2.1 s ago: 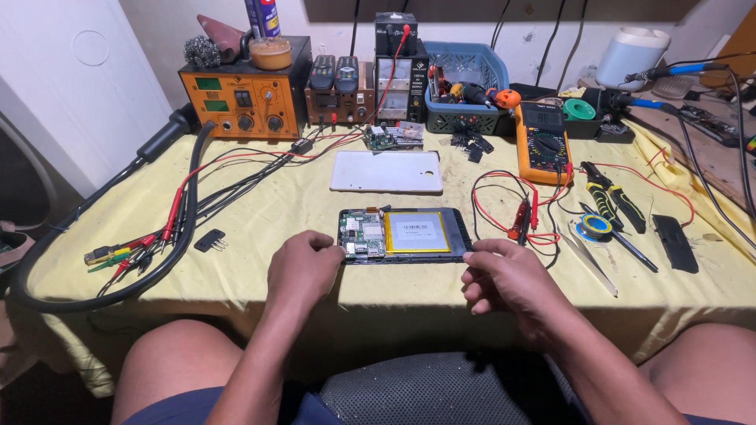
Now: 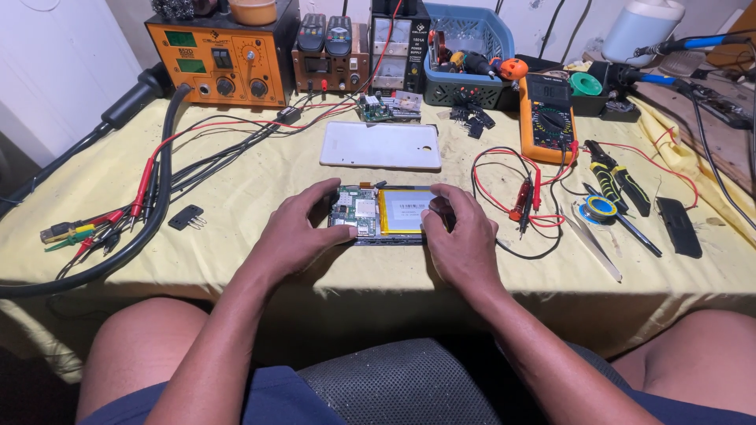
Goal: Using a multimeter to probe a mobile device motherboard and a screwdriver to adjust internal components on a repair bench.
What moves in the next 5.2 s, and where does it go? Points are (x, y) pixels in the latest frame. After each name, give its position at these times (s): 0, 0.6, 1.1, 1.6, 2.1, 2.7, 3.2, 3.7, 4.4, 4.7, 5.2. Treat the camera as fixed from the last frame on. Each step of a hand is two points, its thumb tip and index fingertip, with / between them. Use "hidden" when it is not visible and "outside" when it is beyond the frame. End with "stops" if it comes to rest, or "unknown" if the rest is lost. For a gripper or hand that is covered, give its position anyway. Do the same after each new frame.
left hand: (351, 236)/(333, 186) (342, 220)/(323, 185) (345, 219)/(332, 185) (347, 218)/(335, 187) (339, 208)/(335, 186) (336, 206)/(334, 184) (337, 203)/(336, 183) (334, 207)/(335, 182) (339, 210)/(334, 185) (338, 207)/(333, 187) (345, 214)/(332, 189)
right hand: (429, 217)/(432, 190) (427, 218)/(429, 191) (425, 219)/(428, 192) (407, 227)/(406, 209) (372, 230)/(368, 221) stops

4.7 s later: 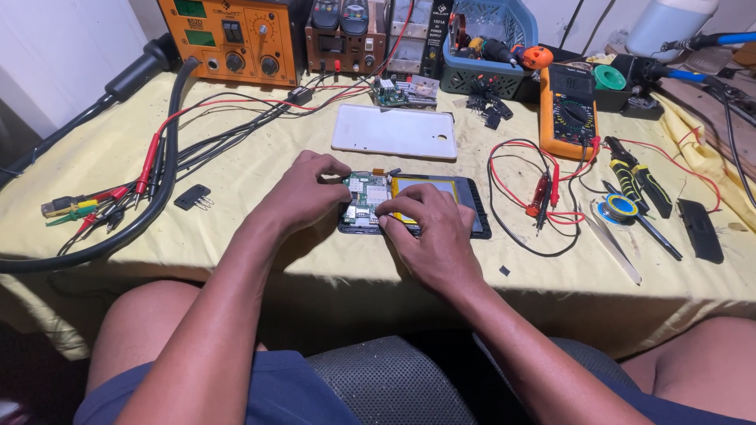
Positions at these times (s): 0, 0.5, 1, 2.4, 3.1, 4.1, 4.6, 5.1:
right hand: (386, 220)/(378, 213) (385, 219)/(378, 210) (388, 221)/(378, 214) (388, 219)/(374, 213) (386, 218)/(375, 211) (381, 223)/(370, 210) (359, 240)/(356, 220) (360, 240)/(355, 218)

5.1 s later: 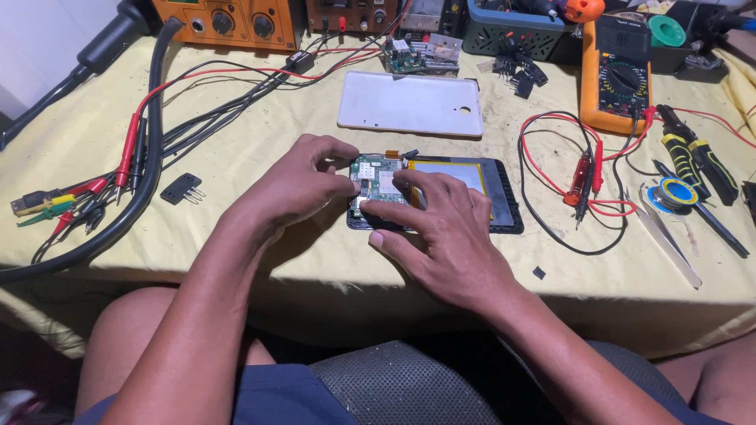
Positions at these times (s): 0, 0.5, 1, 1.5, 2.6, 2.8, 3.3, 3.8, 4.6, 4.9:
left hand: (348, 188)/(354, 164) (352, 189)/(354, 164) (357, 189)/(353, 160) (365, 185)/(352, 157) (382, 185)/(351, 158) (384, 182)/(353, 151) (384, 179)/(366, 154) (384, 176)/(367, 153) stops
right hand: (374, 239)/(367, 212) (382, 230)/(377, 201) (407, 214)/(393, 208) (403, 215)/(390, 205) (394, 219)/(384, 209) (393, 218)/(383, 208) (391, 216)/(383, 207) (389, 211)/(384, 201) (497, 178)/(484, 159) (549, 174)/(549, 160)

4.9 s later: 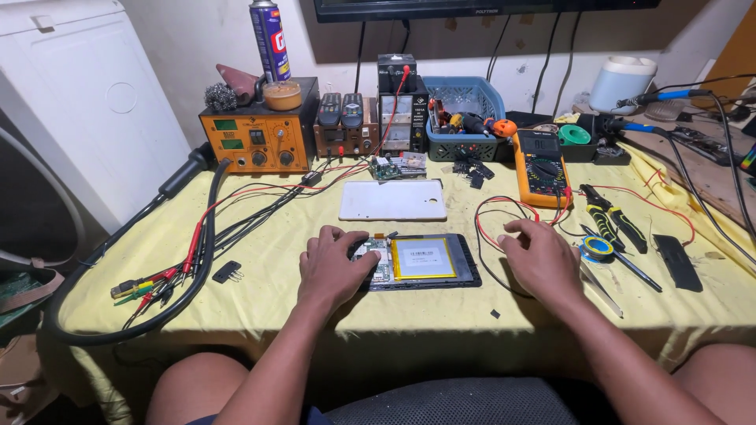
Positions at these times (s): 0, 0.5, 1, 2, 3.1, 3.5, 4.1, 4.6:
red precision screwdriver: (523, 248) (523, 254) (524, 259) (462, 191) (391, 205) (407, 224) (408, 240) (412, 243)
right hand: (506, 244)/(506, 234) (518, 250)/(517, 248) (521, 251)/(522, 250) (466, 170)/(456, 178) (400, 192)/(395, 198) (422, 212)/(412, 214) (433, 233)/(421, 229) (439, 236)/(426, 234)

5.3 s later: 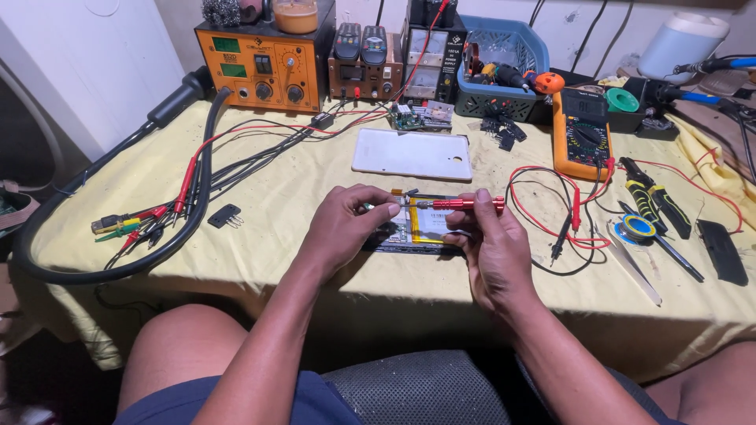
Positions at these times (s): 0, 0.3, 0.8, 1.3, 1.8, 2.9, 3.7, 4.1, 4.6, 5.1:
red precision screwdriver: (450, 204) (450, 205) (453, 206) (450, 207) (451, 207) (459, 209) (455, 196) (415, 192) (409, 193) (385, 188)
left hand: (393, 213)/(399, 208) (397, 218)/(400, 208) (397, 220)/(395, 205) (399, 223)/(397, 211) (399, 225)/(398, 213) (405, 227)/(404, 215) (375, 216)/(372, 184) (371, 225)/(373, 192) stops
right hand: (483, 193)/(464, 196) (475, 196)/(465, 200) (482, 195)/(468, 198) (478, 195)/(465, 200) (474, 195)/(465, 201) (458, 198)/(447, 203) (447, 182)/(441, 198) (405, 183)/(402, 204) (396, 188)/(392, 205) (373, 187)/(377, 195)

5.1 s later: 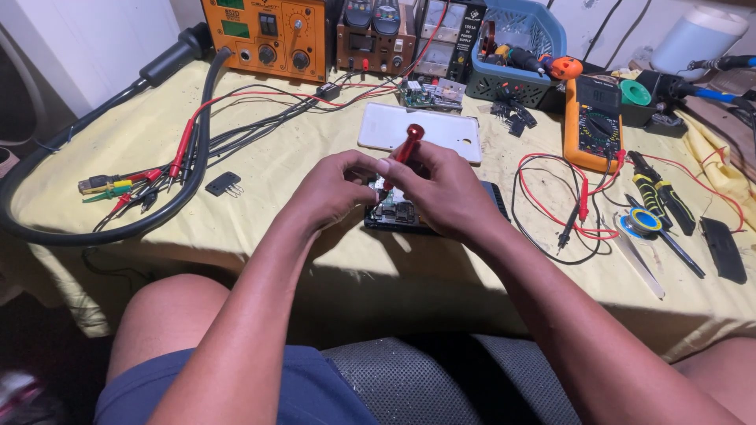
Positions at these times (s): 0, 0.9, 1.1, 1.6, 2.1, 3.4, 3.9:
red precision screwdriver: (398, 163) (388, 155) stops
right hand: (387, 160)/(388, 170) (373, 153)/(373, 108) (375, 154)/(369, 116) (366, 148)/(370, 116) (372, 157)/(371, 119) (370, 169)/(380, 132) (365, 168)/(380, 131)

